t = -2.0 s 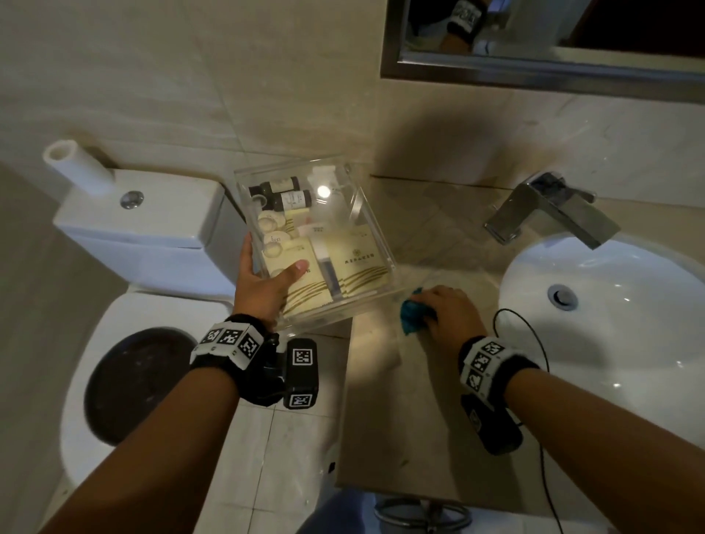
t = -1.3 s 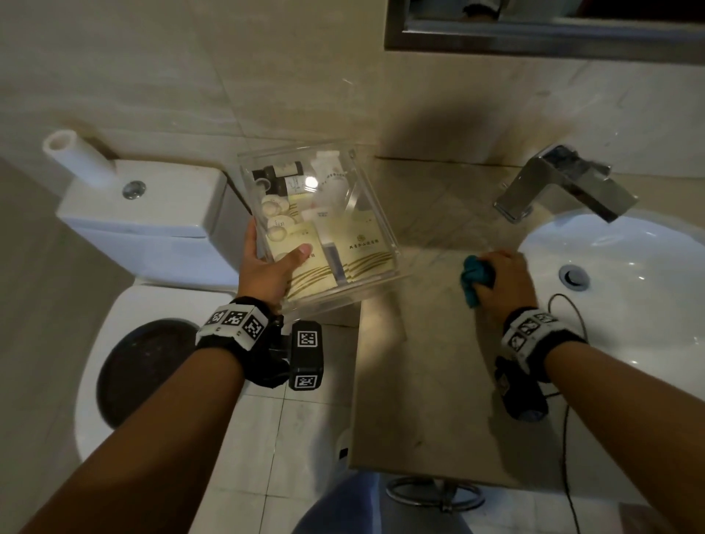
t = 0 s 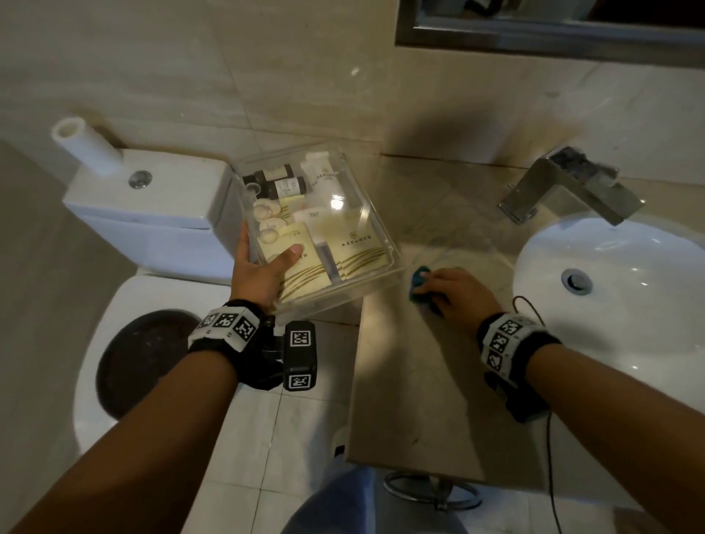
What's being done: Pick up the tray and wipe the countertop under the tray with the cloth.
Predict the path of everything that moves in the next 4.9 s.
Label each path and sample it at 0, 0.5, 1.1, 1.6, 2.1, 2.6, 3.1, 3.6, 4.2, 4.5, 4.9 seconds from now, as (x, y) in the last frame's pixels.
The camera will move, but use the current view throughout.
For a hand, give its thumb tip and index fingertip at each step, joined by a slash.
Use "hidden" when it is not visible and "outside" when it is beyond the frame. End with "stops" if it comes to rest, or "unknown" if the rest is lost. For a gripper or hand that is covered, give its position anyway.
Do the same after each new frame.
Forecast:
clear acrylic toiletry tray: (315, 226) (302, 226) (296, 227) (297, 220) (315, 223) (348, 235) (352, 230) stops
teal cleaning cloth: (424, 288) (421, 255) (420, 222) (420, 216) (466, 240) (483, 253) (473, 256) (456, 255) (464, 222) (434, 239) (435, 218)
left hand: (299, 251)/(262, 219) (286, 252)/(248, 220) (280, 250)/(241, 219) (281, 244)/(240, 216) (302, 248)/(265, 218) (332, 257)/(292, 223) (336, 251)/(300, 218) stops
right hand: (433, 300)/(416, 293) (432, 265)/(413, 256) (426, 228)/(415, 221) (428, 219)/(413, 212) (473, 246)/(458, 234) (489, 257)/(474, 243) (483, 263)/(466, 250) (465, 260)/(449, 248) (472, 231)/(455, 217) (443, 250)/(426, 240) (441, 232)/(427, 216)

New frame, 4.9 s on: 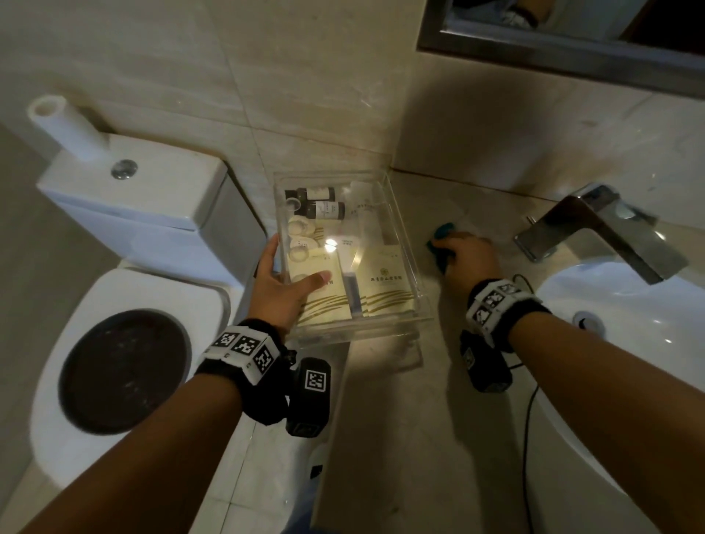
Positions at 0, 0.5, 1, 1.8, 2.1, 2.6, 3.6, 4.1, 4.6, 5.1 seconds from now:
clear acrylic toiletry tray: (347, 254) (347, 254) (347, 254) (339, 260) (339, 259) (340, 259) (353, 260) (357, 258) (359, 255) (394, 247)
teal cleaning cloth: (442, 247) (445, 246) (447, 222) (420, 198) (396, 198) (440, 219) (492, 266) (509, 279) (503, 280) (495, 304)
left hand: (328, 278)/(287, 234) (326, 278)/(284, 235) (325, 277)/(285, 233) (318, 281)/(284, 241) (317, 282)/(283, 242) (320, 281)/(282, 236) (334, 286)/(288, 233) (333, 278)/(288, 229) (333, 275)/(290, 225) (369, 266)/(332, 215)
right hand: (447, 263)/(433, 243) (451, 249)/(441, 225) (438, 226)/(449, 211) (410, 190)/(411, 187) (394, 198)/(383, 195) (436, 221)/(430, 211) (497, 274)/(481, 255) (513, 285)/(505, 264) (508, 285)/(494, 265) (502, 311)/(486, 292)

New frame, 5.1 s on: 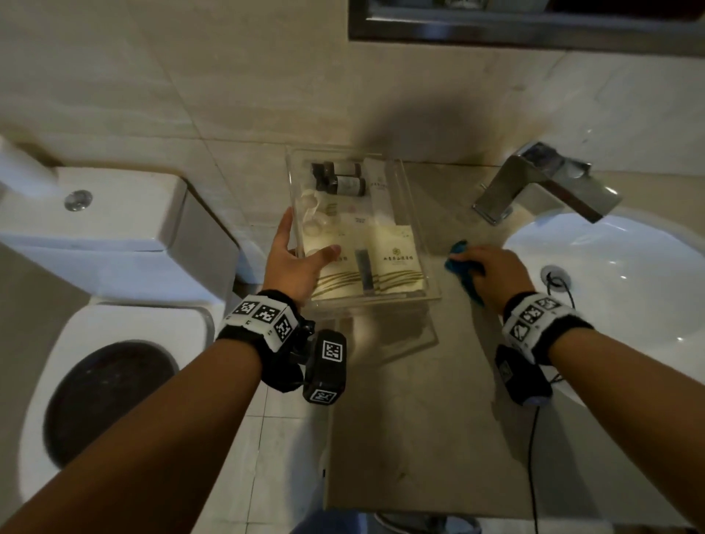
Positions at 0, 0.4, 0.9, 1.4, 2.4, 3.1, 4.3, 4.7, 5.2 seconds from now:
clear acrylic toiletry tray: (359, 229) (374, 230) (378, 229) (391, 227) (400, 230) (420, 228) stops
teal cleaning cloth: (464, 269) (470, 324) (460, 335) (461, 328) (469, 325) (421, 361) (486, 393) (468, 393) (575, 414)
left hand: (338, 250)/(294, 208) (363, 243)/(316, 212) (366, 259)/(317, 220) (383, 267)/(329, 217) (371, 305)/(351, 240) (395, 310)/(371, 237) (414, 469)/(406, 342) (413, 467)/(408, 343) (419, 486)/(401, 366)
right hand: (471, 273)/(454, 259) (487, 338)/(462, 323) (472, 346)/(450, 334) (474, 335)/(452, 321) (480, 337)/(461, 317) (435, 374)/(415, 360) (505, 422)/(484, 404) (485, 433)/(471, 409) (590, 451)/(579, 415)

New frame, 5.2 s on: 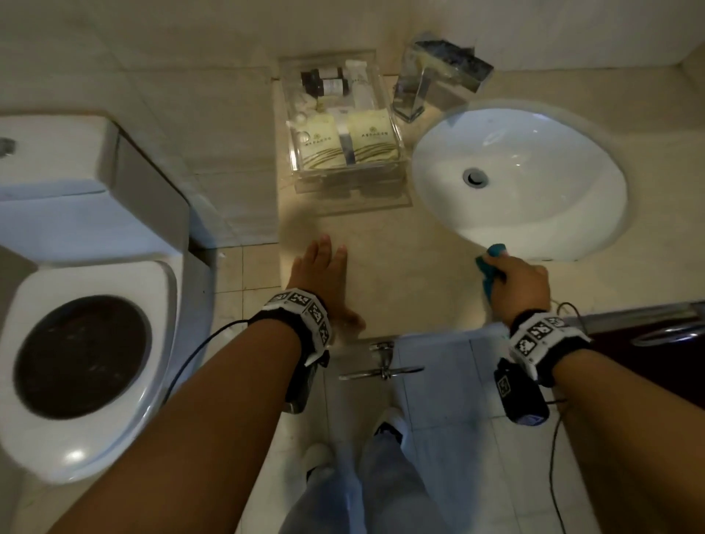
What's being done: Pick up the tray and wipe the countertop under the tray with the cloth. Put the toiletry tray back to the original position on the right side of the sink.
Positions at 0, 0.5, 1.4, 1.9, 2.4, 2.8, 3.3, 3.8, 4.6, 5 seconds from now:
clear acrylic toiletry tray: (343, 127) (343, 127) (343, 127) (343, 127) (343, 127) (343, 127) (345, 124) (340, 138) (343, 149) (341, 148)
teal cleaning cloth: (490, 270) (480, 273) (438, 301) (371, 303) (387, 278) (367, 284) stops
left hand: (364, 324)/(340, 241) (364, 329)/(341, 241) (364, 326)/(341, 238) (359, 329)/(335, 257) (351, 315)/(336, 269) (333, 267)/(314, 209) (341, 166)/(310, 119) (330, 139)/(297, 110) (319, 137)/(287, 116) (318, 138)/(290, 113)
right hand: (495, 281)/(487, 259) (480, 278)/(473, 260) (447, 307)/(432, 292) (378, 314)/(361, 304) (394, 284)/(373, 268) (383, 244)/(386, 197) (395, 148)/(397, 100) (382, 124)/(385, 96) (374, 117)/(374, 103) (376, 119)/(375, 109)

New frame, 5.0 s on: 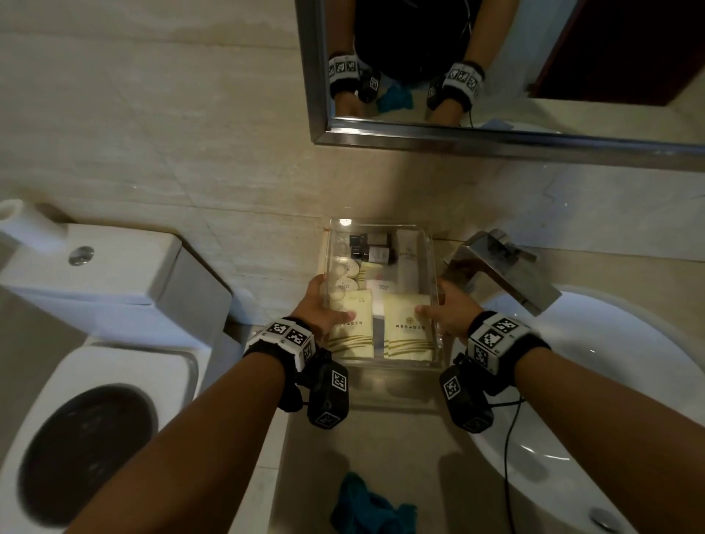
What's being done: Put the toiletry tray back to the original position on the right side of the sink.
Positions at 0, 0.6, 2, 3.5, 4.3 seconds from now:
clear acrylic toiletry tray: (380, 297) (376, 305) (423, 426) outside (698, 363)
left hand: (351, 317)/(330, 277) (346, 335)/(320, 287) outside/(327, 424) outside outside/(672, 330)
right hand: (416, 308)/(418, 290) (415, 328)/(420, 297) outside/(527, 451) outside outside

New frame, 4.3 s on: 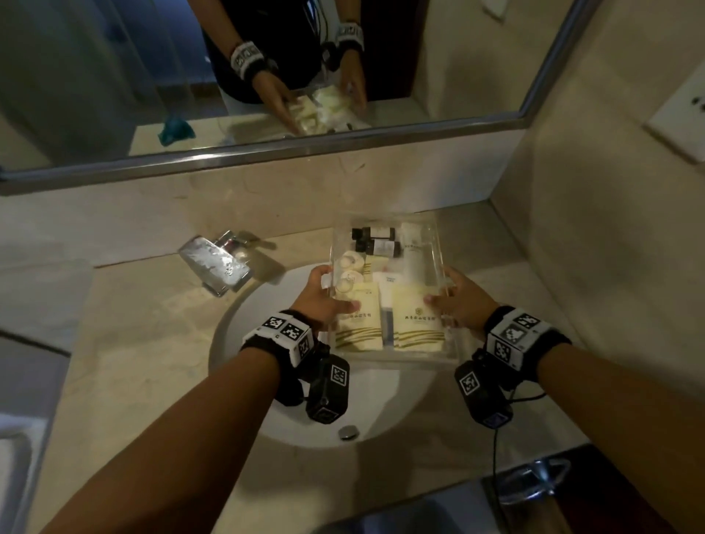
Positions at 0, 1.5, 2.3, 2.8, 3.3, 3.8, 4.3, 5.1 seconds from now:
clear acrylic toiletry tray: (389, 290) (446, 271) (448, 269) (456, 273) (458, 273) (454, 275) (451, 257) (450, 248)
left hand: (359, 307)/(336, 272) (425, 285)/(402, 260) (431, 314)/(408, 299) (419, 294)/(400, 275) (419, 300)/(378, 285) (426, 305)/(375, 289) (408, 275)/(368, 260) (425, 280)/(381, 247)
right hand: (423, 300)/(430, 270) (471, 283)/(481, 259) (478, 283)/(484, 284) (483, 303)/(483, 309) (506, 301)/(476, 274) (487, 305)/(464, 279) (479, 319)/(455, 286) (472, 277)/(445, 252)

